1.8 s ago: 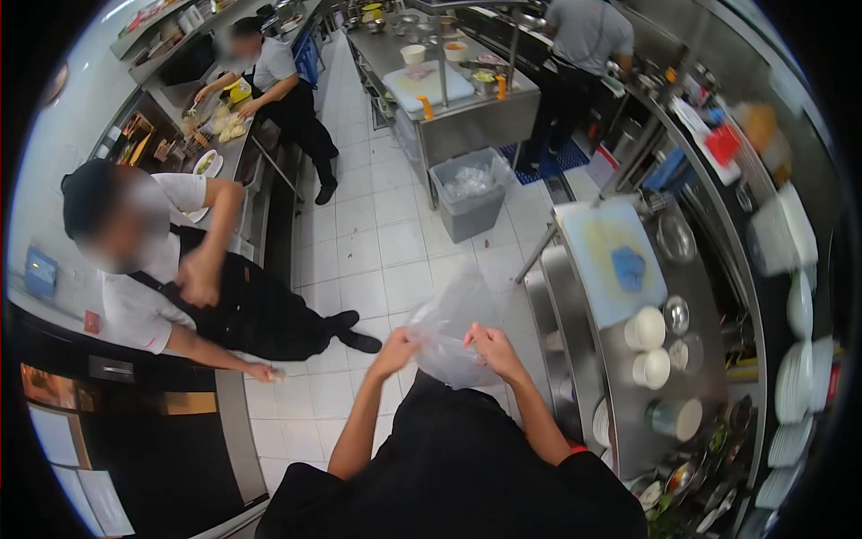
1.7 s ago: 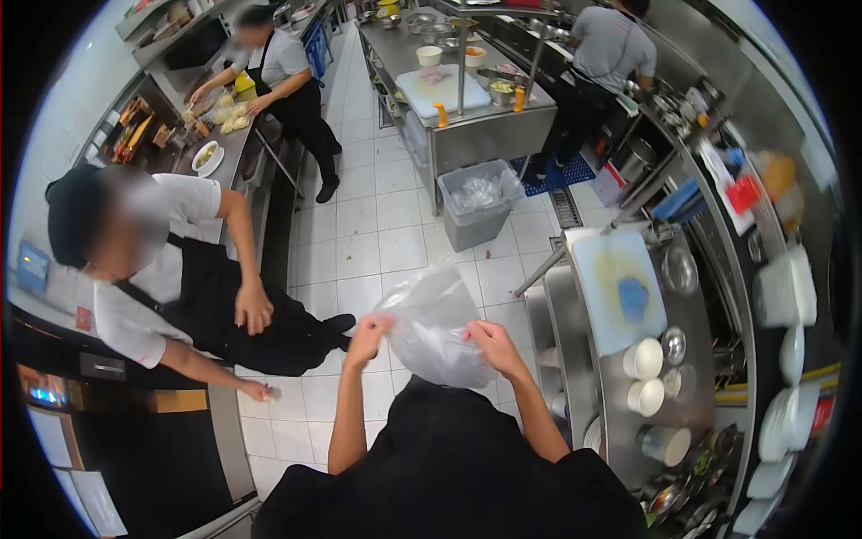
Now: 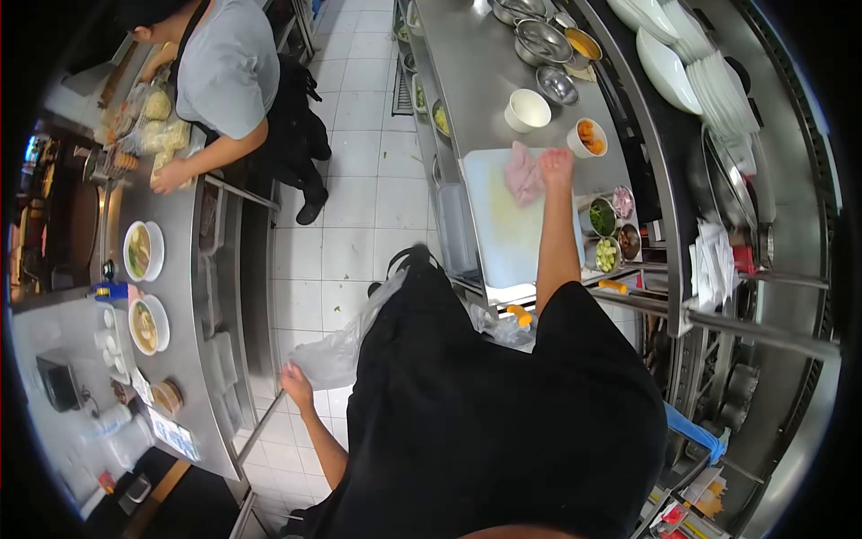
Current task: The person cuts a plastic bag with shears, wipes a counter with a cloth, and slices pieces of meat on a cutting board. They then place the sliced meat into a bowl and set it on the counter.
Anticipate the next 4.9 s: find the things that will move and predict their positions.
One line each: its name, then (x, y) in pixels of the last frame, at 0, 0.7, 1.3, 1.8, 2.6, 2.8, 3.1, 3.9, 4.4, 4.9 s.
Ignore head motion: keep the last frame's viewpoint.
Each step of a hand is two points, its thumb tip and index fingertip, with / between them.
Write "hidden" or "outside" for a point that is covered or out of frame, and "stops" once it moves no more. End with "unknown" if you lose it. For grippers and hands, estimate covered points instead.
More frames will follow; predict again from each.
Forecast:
large clear plastic bag: (339, 348) (328, 299) (324, 305) (329, 377) (350, 425) (348, 429) (338, 455) (392, 517) outside (409, 453)
white paper bowl of orange food: (587, 137) (594, 143) (582, 127) (298, 238) (175, 360) (173, 360) (167, 374) stops
left hand: (292, 364)/(292, 367) (294, 287)/(288, 293) (299, 327)/(301, 332) (326, 418)/(332, 408) (376, 449)/(381, 436) (365, 449)/(370, 439) (357, 463)/(359, 457) (466, 491)/(467, 485) outside (399, 391)/(405, 392)
right hand: (564, 148)/(560, 150) (567, 151)/(576, 153) (591, 145)/(585, 141) (331, 222)/(324, 217) (184, 342)/(186, 347) (180, 347)/(183, 346) (201, 390)/(208, 390) outside outside (308, 433)/(308, 433)

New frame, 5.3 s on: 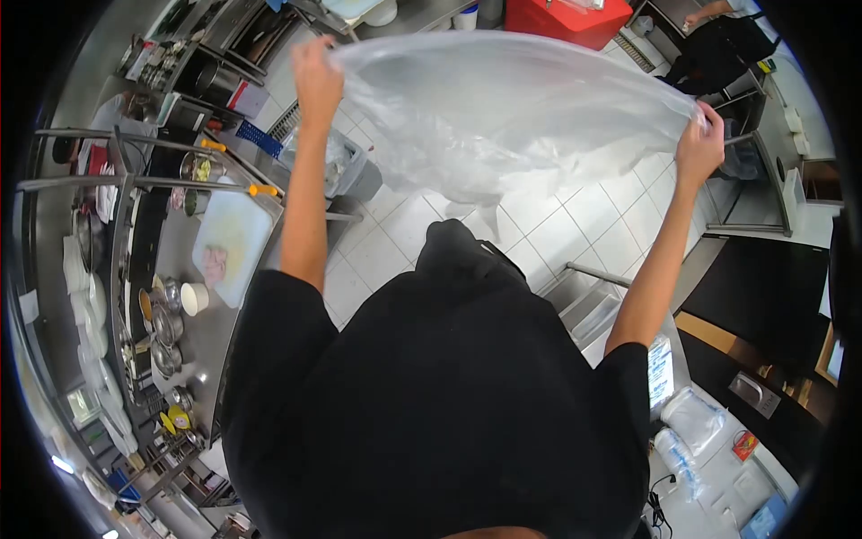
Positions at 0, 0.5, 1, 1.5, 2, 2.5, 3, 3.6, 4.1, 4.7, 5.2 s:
large clear plastic bag: (505, 119) (489, 134) (471, 23) (537, 3) (538, 17) outside outside outside outside outside outside
black-handled kitchen shears: outside outside outside outside outside (553, 2) outside outside (581, 19) outside outside
left hand: (337, 73)/(336, 55) (360, 120)/(366, 121) outside outside (534, 17)/(522, 15) outside outside outside outside outside (589, 106)/(597, 113)
right hand: (688, 116)/(689, 112) (634, 170)/(632, 170) (540, 40)/(542, 32) outside/(548, 1) outside outside outside outside (579, 8)/outside outside outside

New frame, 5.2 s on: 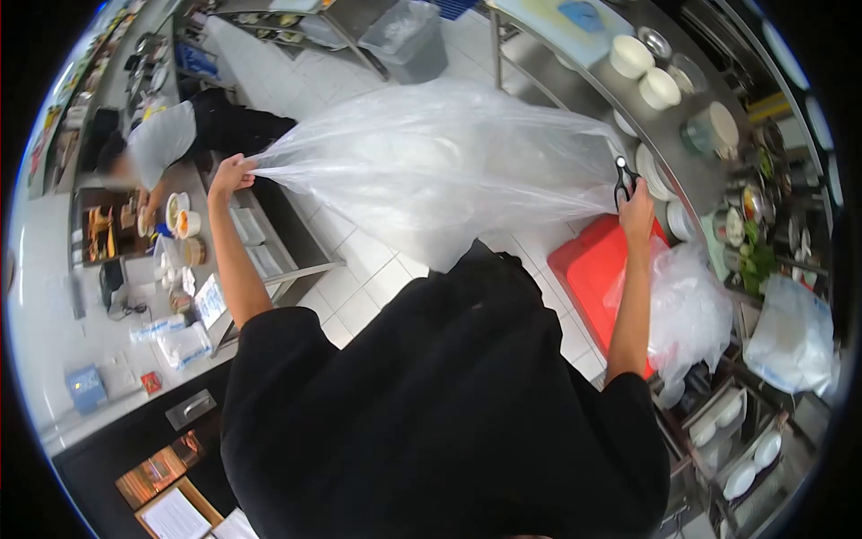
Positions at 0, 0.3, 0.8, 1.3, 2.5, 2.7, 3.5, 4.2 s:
large clear plastic bag: (438, 164) (521, 144) (515, 207) (529, 256) (502, 188) (499, 187) (476, 197) (472, 190)
black-handled kitchen shears: (622, 172) (725, 180) (584, 350) (587, 379) (555, 245) (550, 244) (512, 252) (501, 241)
left hand: (250, 156)/(248, 164) (280, 73)/(277, 66) (352, 180)/(352, 179) (449, 151)/(442, 144) (549, 209)/(550, 204) (539, 215)/(542, 212) (498, 245)/(503, 242) (490, 252)/(493, 250)
right hand: (623, 191)/(634, 182) (714, 205)/(728, 201) (581, 364)/(590, 361) (574, 380)/(576, 400) (565, 251)/(541, 275) (561, 249)/(540, 279) (515, 246)/(511, 277) (502, 232)/(501, 259)

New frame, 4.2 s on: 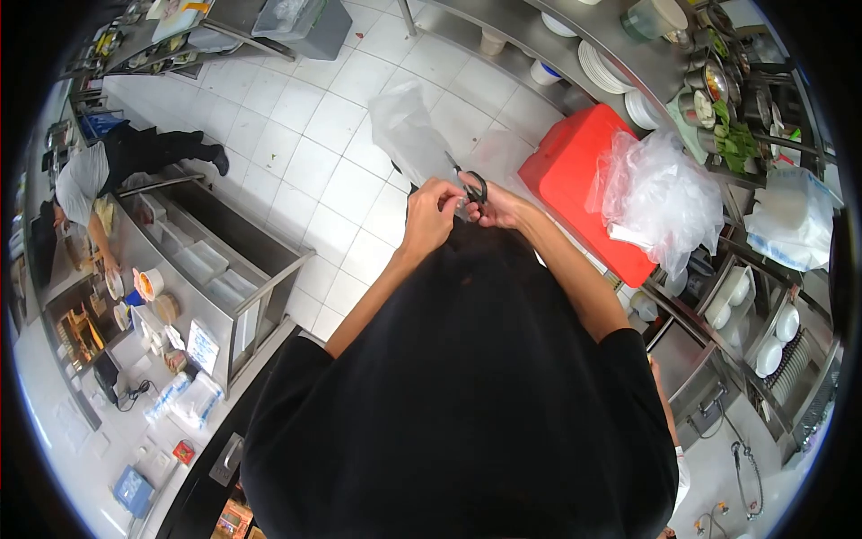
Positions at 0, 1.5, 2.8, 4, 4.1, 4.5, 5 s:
large clear plastic bag: (415, 137) (468, 138) (472, 308) (517, 478) (515, 482) (522, 431) (515, 438)
black-handled kitchen shears: (465, 182) (462, 148) (506, 272) (548, 423) (546, 425) (547, 430) (528, 435)
left hand: (457, 197)/(459, 195) (449, 225)/(456, 222) (427, 460)/(430, 461) outside outside (461, 512)/(463, 511) (533, 418)/(529, 412)
right hand: (462, 171)/(470, 200) (462, 133)/(460, 159) (505, 282)/(479, 287) (550, 426)/(535, 430) (550, 429)/(532, 432) (541, 431)/(528, 427) (526, 440)/(510, 423)

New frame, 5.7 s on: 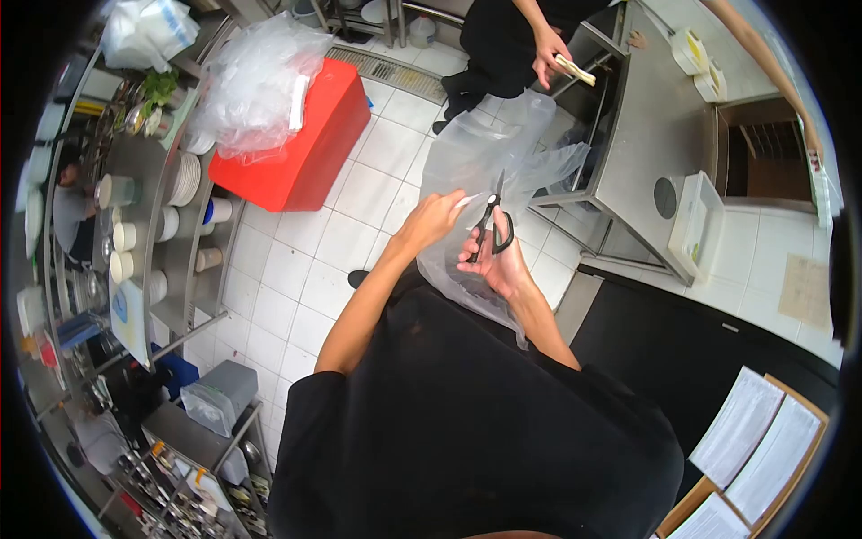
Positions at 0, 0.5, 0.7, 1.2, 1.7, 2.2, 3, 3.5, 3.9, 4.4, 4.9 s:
large clear plastic bag: (485, 189) (484, 216) (487, 209) (512, 217) (522, 210) (513, 188) (443, 158) (413, 167) (398, 159) (375, 135) (376, 134)
black-handled kitchen shears: (490, 216) (499, 215) (506, 236) (513, 246) (501, 231) (493, 209) (441, 168) (430, 158) (428, 142) (431, 122) (438, 117)
left hand: (464, 201)/(458, 205) (469, 201)/(466, 202) (476, 211)/(470, 212) (482, 214)/(472, 215) (482, 214)/(470, 213) (474, 211)/(469, 210) (404, 189)/(402, 191) (378, 194)/(378, 195) (354, 201)/(354, 201) (313, 201)/(309, 204) (279, 214)/(274, 219)
right hand: (501, 207)/(476, 236) (508, 213)/(480, 239) (518, 229)/(485, 254) (524, 243)/(493, 269) (498, 236)/(484, 264) (491, 203)/(480, 235) (435, 158)/(442, 187) (421, 150)/(434, 174) (419, 135)/(435, 158) (420, 115)/(440, 134) (427, 114)/(449, 128)

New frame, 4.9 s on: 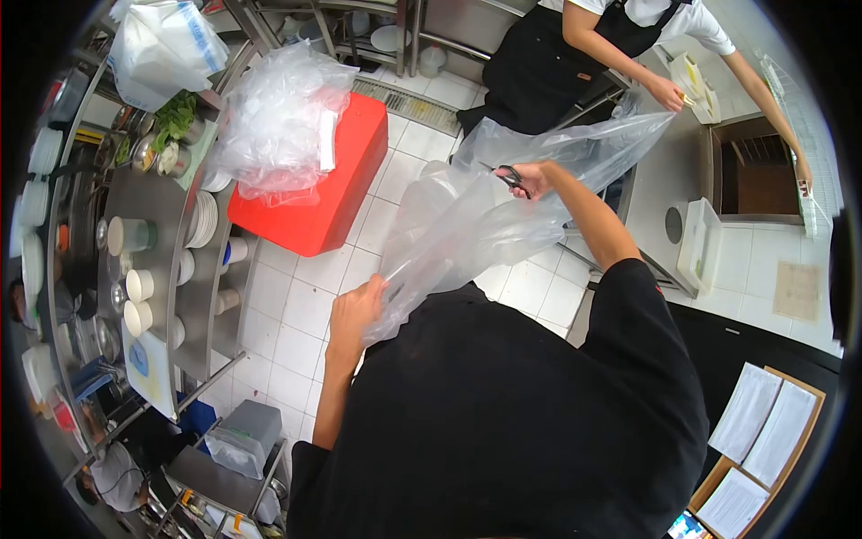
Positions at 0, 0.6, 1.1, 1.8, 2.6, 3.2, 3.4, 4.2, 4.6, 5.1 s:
large clear plastic bag: (485, 209) (478, 210) (474, 216) (438, 237) (303, 253) (294, 189) (306, 179) (202, 181) (228, 138) (233, 125)
black-handled kitchen shears: (504, 175) (505, 171) (498, 167) (497, 217) (492, 165) (307, 186) (347, 157) (388, 112) (368, 103) (331, 120)
left hand: (386, 286)/(377, 290) (382, 318)/(371, 315) (373, 317)/(367, 325) (274, 337)/(283, 340) (133, 333)/(137, 318) (357, 241)/(341, 205) (358, 193)/(349, 184) (220, 167)/(209, 159) (274, 116)/(266, 107) (276, 117)/(272, 109)
right hand: (494, 172)/(515, 187) (491, 168)/(513, 183) (483, 162)/(503, 174) (495, 228)/(504, 238) (472, 186)/(506, 175) (301, 207)/(297, 203) (336, 178)/(339, 158) (394, 131)/(401, 132) (354, 114)/(365, 118) (323, 132)/(337, 128)

